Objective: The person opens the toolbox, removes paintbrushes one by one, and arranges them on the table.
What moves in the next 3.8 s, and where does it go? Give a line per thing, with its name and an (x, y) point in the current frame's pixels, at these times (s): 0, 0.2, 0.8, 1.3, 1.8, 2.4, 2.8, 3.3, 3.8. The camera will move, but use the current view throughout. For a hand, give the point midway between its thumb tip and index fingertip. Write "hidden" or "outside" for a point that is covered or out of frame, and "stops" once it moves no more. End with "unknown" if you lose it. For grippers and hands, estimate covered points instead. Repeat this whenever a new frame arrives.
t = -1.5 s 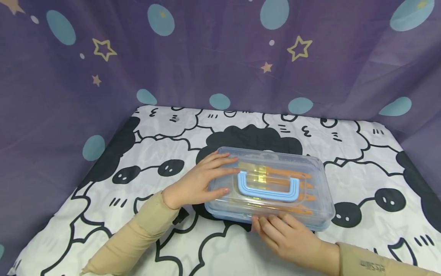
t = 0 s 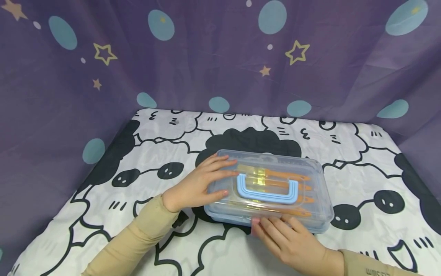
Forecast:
right hand: (255, 230) (255, 234) (256, 232) (255, 231) (254, 233) (252, 258) (253, 258) (256, 248) (256, 244)

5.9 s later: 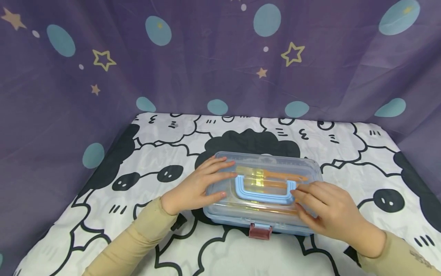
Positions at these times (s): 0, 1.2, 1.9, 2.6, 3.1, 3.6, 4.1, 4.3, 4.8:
right hand: (289, 199) (302, 208) (304, 212) (305, 214) (306, 210) (308, 205) (310, 203) (311, 202) (314, 200)

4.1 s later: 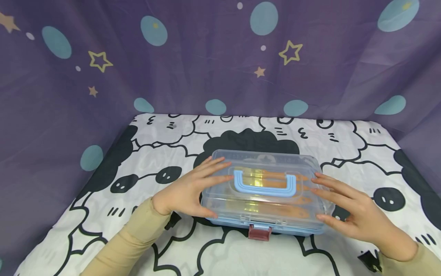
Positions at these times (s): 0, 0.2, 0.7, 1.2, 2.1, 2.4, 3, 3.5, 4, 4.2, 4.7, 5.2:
clear and blue plastic toolbox: (265, 192) (265, 192) (265, 191) (265, 191) (266, 189) (265, 188) (264, 188) (265, 187) (265, 186) (266, 187) (266, 185) (266, 182)
left hand: (222, 197) (222, 200) (221, 196) (219, 194) (216, 187) (215, 182) (212, 176) (210, 174) (211, 167) (211, 163) (212, 152) (213, 144)
right hand: (309, 204) (310, 203) (313, 201) (317, 210) (320, 197) (321, 191) (325, 184) (326, 180) (326, 173) (327, 168) (325, 157) (324, 149)

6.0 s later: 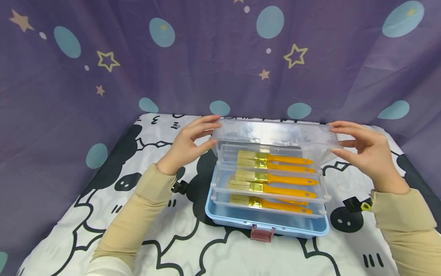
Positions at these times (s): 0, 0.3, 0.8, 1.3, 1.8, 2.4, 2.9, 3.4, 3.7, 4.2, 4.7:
left hand: (214, 135) (211, 135) (208, 134) (208, 133) (209, 132) (209, 132) (209, 132) (209, 136) (209, 136) (207, 130) (205, 128)
right hand: (325, 140) (325, 139) (324, 135) (324, 133) (322, 127) (322, 140) (321, 144) (320, 142) (318, 138) (317, 136) (321, 132)

